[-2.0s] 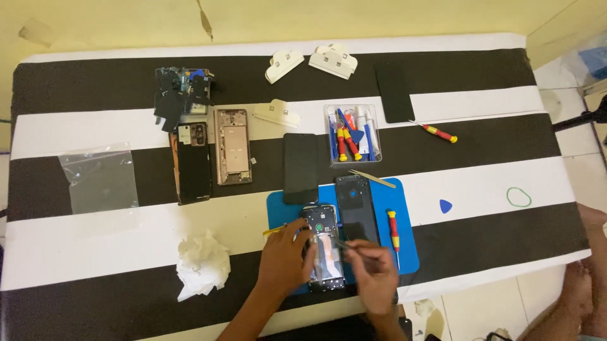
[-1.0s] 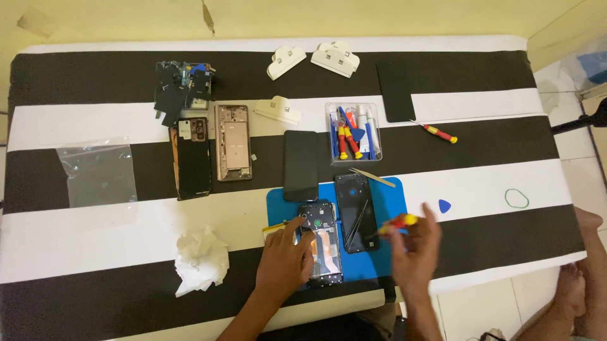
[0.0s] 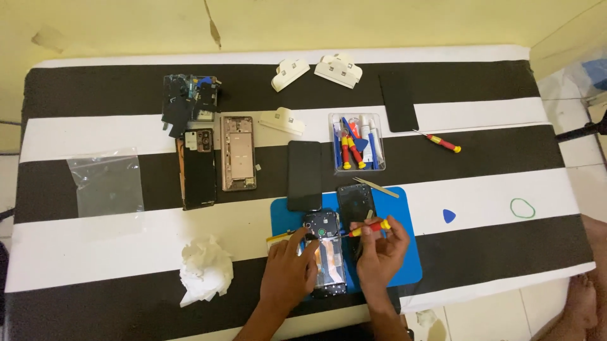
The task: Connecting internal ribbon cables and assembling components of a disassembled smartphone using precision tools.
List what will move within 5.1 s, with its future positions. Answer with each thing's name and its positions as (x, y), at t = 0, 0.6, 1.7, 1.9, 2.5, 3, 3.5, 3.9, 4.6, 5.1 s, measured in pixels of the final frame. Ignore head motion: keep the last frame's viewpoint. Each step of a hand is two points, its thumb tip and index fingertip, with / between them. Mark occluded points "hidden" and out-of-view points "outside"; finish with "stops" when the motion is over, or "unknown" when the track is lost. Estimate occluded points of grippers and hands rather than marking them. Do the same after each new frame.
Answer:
red and yellow screwdriver: (366, 228) (357, 233) (332, 242) (329, 239) (331, 242) (335, 249) (335, 251) (332, 241) (331, 239) (338, 234)
opened black smartphone with exposed ribbon cables: (325, 254) (324, 254) (326, 255) (325, 254) (327, 255) (325, 282) (326, 261) stops
left hand: (315, 263)/(317, 243) (316, 262)/(317, 244) (317, 263)/(318, 245) (318, 263)/(319, 243) (318, 264)/(319, 245) (279, 222)/(285, 209) (325, 274)/(310, 238) (325, 272)/(309, 235) (321, 268)/(311, 233) (320, 266)/(310, 233)
right hand: (366, 230)/(387, 218) (350, 241)/(375, 225) (335, 247)/(336, 236) (329, 247)/(332, 229) (340, 240)/(330, 231) (330, 248)/(338, 235) (340, 256)/(344, 245) (333, 249)/(340, 232) (331, 243)/(336, 233) (335, 239)/(333, 233)

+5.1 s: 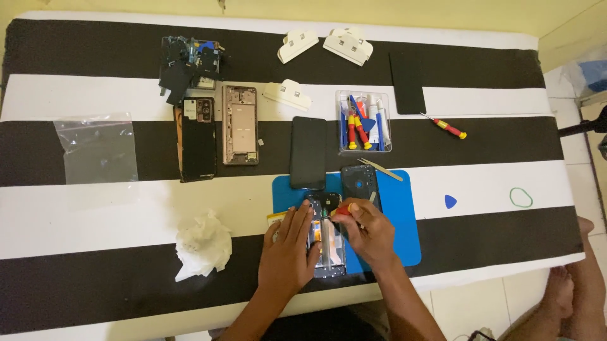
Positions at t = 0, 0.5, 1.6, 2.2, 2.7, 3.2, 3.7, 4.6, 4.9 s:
red and yellow screwdriver: (343, 210) (339, 213) (341, 217) (339, 221) (416, 208) (409, 206) (414, 219) (407, 195) (407, 195)
metal tweezers: (372, 198) (372, 198) (372, 198) (372, 198) (372, 198) (372, 198) (372, 198) (372, 198) (382, 206)
left hand: (320, 244)/(312, 211) (319, 245)/(317, 212) (320, 246)/(316, 213) (320, 246)/(316, 213) (320, 247)/(316, 217) (306, 244)/(310, 222) (308, 243)/(314, 223) stops
right hand: (337, 218)/(336, 211) (336, 219)/(346, 205) (340, 221)/(334, 221) (340, 223)/(340, 216) (418, 204)/(437, 194) (407, 205)/(419, 188) (408, 230)/(429, 212) (377, 206)/(380, 213) (366, 205)/(370, 217)

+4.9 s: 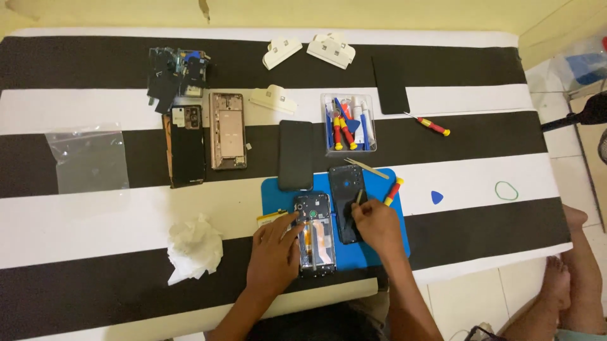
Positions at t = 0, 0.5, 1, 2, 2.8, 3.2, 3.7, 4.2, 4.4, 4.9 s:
metal tweezers: (358, 203) (377, 231) (356, 270) (376, 218) (370, 214) (370, 212) (371, 212) (367, 213) (361, 214) (357, 215)
left hand: (297, 244)/(303, 225) (309, 265)/(316, 247) (336, 277)/(335, 276) (286, 241)/(285, 228) stops
right hand: (354, 204)/(359, 215) (375, 227)/(372, 232) (347, 271)/(345, 268) (372, 223)/(367, 220) (360, 223)/(355, 219) (359, 224)/(353, 218) (362, 224)/(355, 219) (356, 227)/(351, 224) stops

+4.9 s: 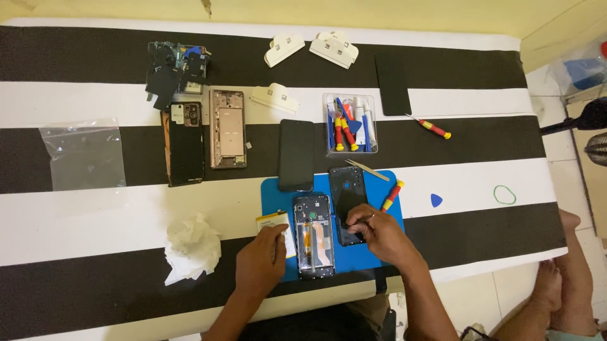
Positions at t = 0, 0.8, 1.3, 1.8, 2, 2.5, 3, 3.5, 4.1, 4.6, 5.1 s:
metal tweezers: (361, 221) (365, 222) (354, 213) (350, 208) (349, 208) (357, 211) (367, 215) (365, 211) (362, 212) (362, 212) (357, 213)
left hand: (284, 241)/(285, 227) (284, 242)/(284, 228) (285, 242)/(287, 230) (288, 232)/(293, 221) (291, 232)/(292, 221) stops
right hand: (353, 227)/(351, 229) (358, 219)/(357, 221) (346, 211)/(345, 213) (347, 205)/(346, 209) (346, 206)/(346, 209) (360, 207)/(358, 210) (368, 213)/(367, 215) (366, 209)/(364, 211) (365, 208)/(364, 212) (364, 209)/(362, 213) (361, 210)/(359, 213)

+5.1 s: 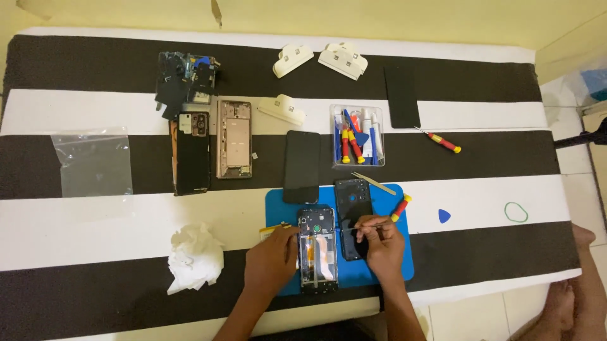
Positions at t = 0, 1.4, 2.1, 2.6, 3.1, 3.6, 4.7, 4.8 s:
metal tweezers: (362, 227) (337, 201) (337, 198) (337, 198) (336, 200) (337, 203) (389, 221) (390, 223)
left hand: (296, 241)/(298, 230) (295, 238)/(296, 226) (301, 233)/(303, 215) (301, 234)/(304, 215) (302, 234)/(307, 213) (305, 239)/(309, 215) (300, 231)/(301, 215) (300, 232)/(301, 215)
right hand: (366, 224)/(364, 227) (332, 202)/(331, 205) (329, 202)/(328, 205) (330, 202)/(328, 206) (330, 203)/(329, 207) (329, 206)/(328, 206) (375, 224)/(375, 218) (377, 226)/(377, 219)

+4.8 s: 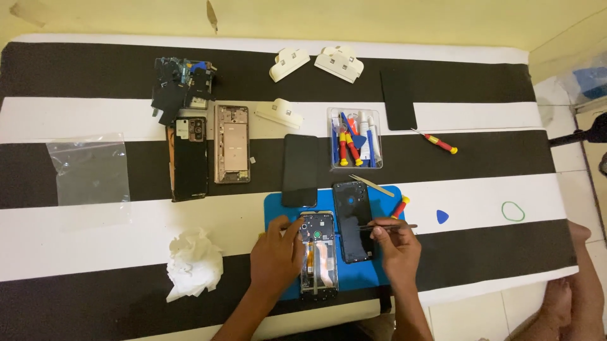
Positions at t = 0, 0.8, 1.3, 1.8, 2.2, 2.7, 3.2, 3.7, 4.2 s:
red and yellow screwdriver: (399, 208) (399, 208) (397, 203) (353, 205) (340, 201) (336, 204) (332, 205) (333, 207) (318, 218)
metal tweezers: (389, 226) (414, 207) (409, 211) (403, 216) stops
left hand: (299, 236)/(300, 220) (310, 231)/(296, 219) stops
right hand: (376, 230)/(376, 223) (406, 214)/(414, 214) (395, 203)/(395, 212) (360, 207)/(371, 181) (341, 209)/(359, 181) (334, 215)/(352, 188) (331, 215)/(346, 188) (332, 218)/(343, 193) (323, 223)/(317, 215)

